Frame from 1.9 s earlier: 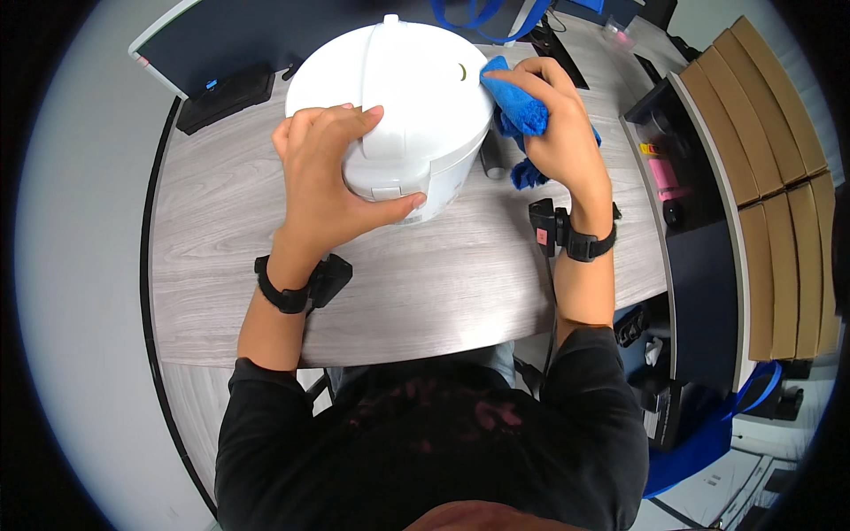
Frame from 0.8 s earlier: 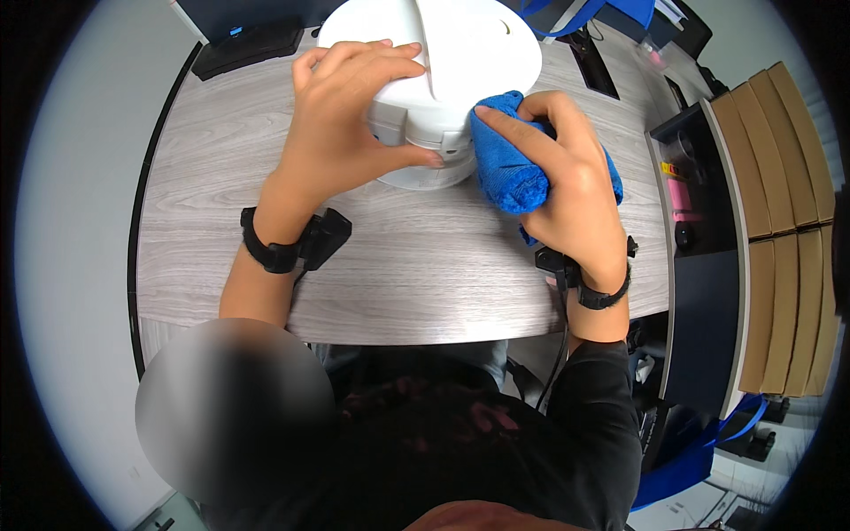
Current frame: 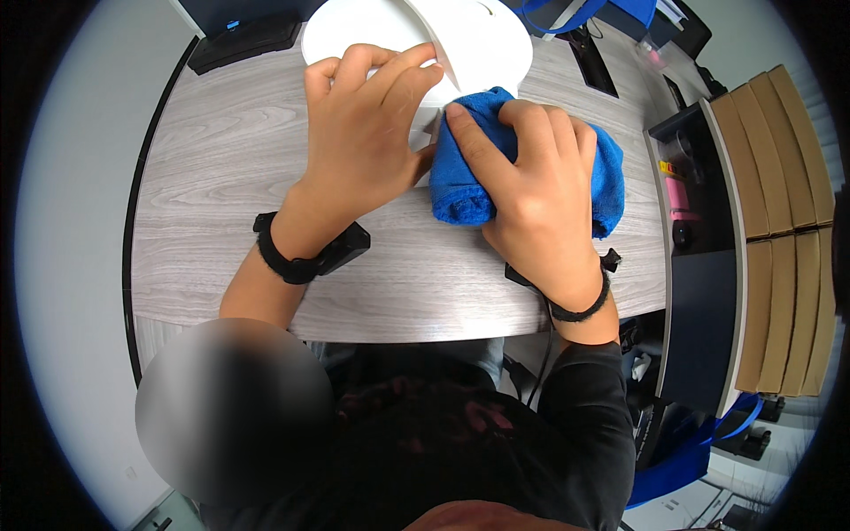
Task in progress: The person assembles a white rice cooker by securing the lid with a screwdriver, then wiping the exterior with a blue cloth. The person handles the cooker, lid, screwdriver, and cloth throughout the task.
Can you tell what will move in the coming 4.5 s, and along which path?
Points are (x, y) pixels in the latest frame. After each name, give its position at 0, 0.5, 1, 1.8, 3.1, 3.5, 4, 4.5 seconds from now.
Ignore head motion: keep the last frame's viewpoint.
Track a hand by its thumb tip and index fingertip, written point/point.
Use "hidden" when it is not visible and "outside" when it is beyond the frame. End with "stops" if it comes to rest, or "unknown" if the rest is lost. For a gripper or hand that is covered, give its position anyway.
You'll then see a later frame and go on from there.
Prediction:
blue cloth: (505, 159) (516, 173) (542, 149) (518, 152) (521, 162) (522, 158) (510, 174) (508, 179)
left hand: (430, 127)/(443, 71) (428, 142)/(442, 83) (405, 144)/(420, 78) (401, 143)/(439, 70) (416, 142)/(439, 70) (411, 140)/(438, 67) stops
right hand: (489, 162)/(460, 116) (482, 174)/(455, 146) (520, 165)/(503, 120) (506, 164)/(486, 118) (511, 170)/(478, 113) (508, 164)/(481, 110) (505, 174)/(466, 140) (514, 189)/(466, 159)

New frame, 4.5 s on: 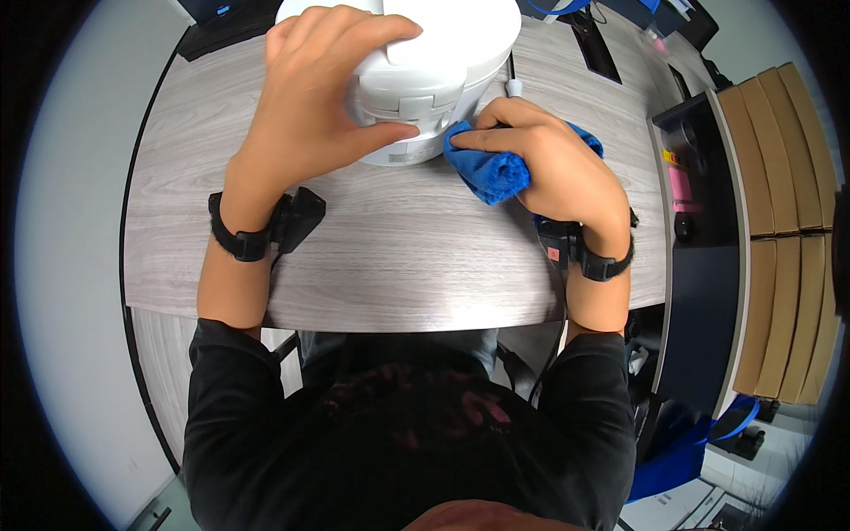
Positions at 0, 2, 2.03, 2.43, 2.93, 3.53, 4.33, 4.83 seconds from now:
white rice cooker: (401, 60) (392, 62) (391, 62) (388, 64) stops
blue cloth: (502, 163) (468, 171) (468, 171) (473, 164) (481, 162) (476, 164) (485, 140) (479, 164)
left hand: (392, 126)/(420, 39) (389, 111)/(438, 31) (392, 112)/(438, 31) (411, 115)/(443, 27) (389, 106)/(444, 31) (362, 104)/(398, 23) (412, 113)/(422, 32) (412, 112)/(420, 32)
right hand: (509, 173)/(457, 141) (482, 178)/(429, 136) (483, 178)/(430, 136) (490, 175)/(437, 127) (494, 172)/(442, 130) (484, 164)/(437, 129) (500, 164)/(464, 81) (493, 172)/(451, 126)

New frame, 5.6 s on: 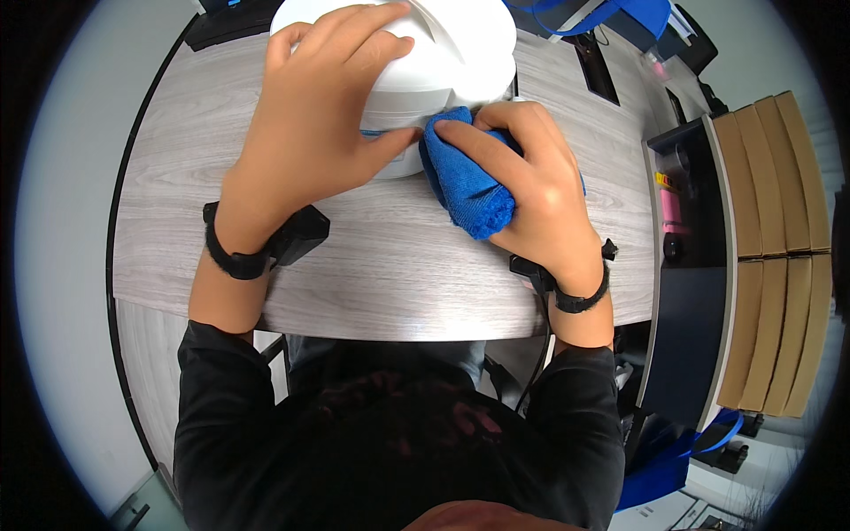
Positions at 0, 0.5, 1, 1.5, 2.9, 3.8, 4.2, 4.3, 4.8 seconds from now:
blue cloth: (478, 170) (521, 134) (529, 126) (528, 127) (475, 174) (496, 164) (499, 157) (496, 158) (476, 172)
left hand: (402, 120)/(421, 47) (401, 115)/(412, 49) (374, 118)/(394, 51) (409, 131)/(402, 52) (388, 122)/(383, 49) (376, 93)/(371, 50) (386, 100)/(371, 45) stops
right hand: (469, 183)/(443, 134) (516, 146)/(502, 98) (528, 143)/(510, 87) (523, 144)/(500, 79) (465, 189)/(434, 140) (493, 171)/(458, 136) (493, 158)/(458, 129) (491, 159)/(457, 129) (475, 179)/(441, 144)

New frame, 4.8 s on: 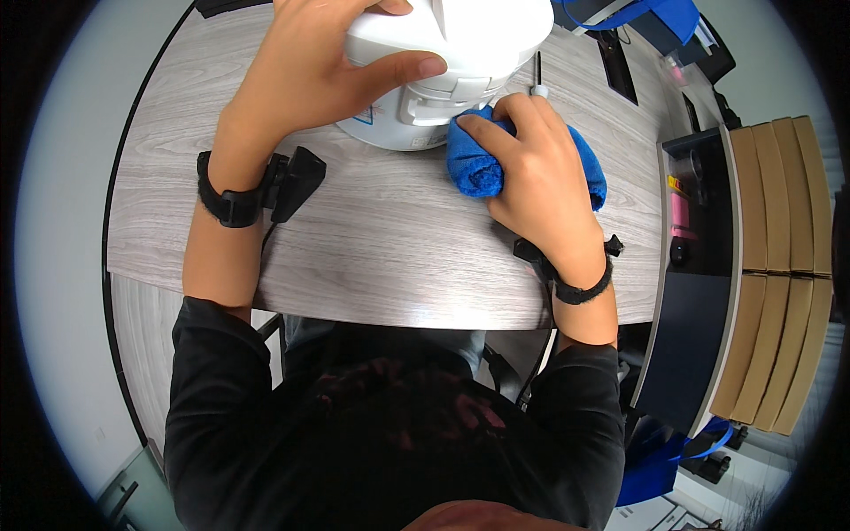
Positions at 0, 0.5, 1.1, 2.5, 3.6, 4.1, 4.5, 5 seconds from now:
blue cloth: (502, 157) (483, 169) (496, 171) (448, 185) (451, 181) (502, 168) (456, 176) (504, 165)
left hand: (422, 69)/(402, 10) (425, 72)/(405, 11) (430, 74)/(406, 11) (386, 91)/(412, 9) (385, 91)/(412, 13) (390, 93)/(416, 17) stops
right hand: (499, 164)/(468, 124) (482, 178)/(445, 125) (497, 178)/(468, 126) (443, 189)/(418, 128) (447, 188)/(423, 126) (492, 176)/(472, 123) (451, 185)/(425, 130) (492, 174)/(471, 122)

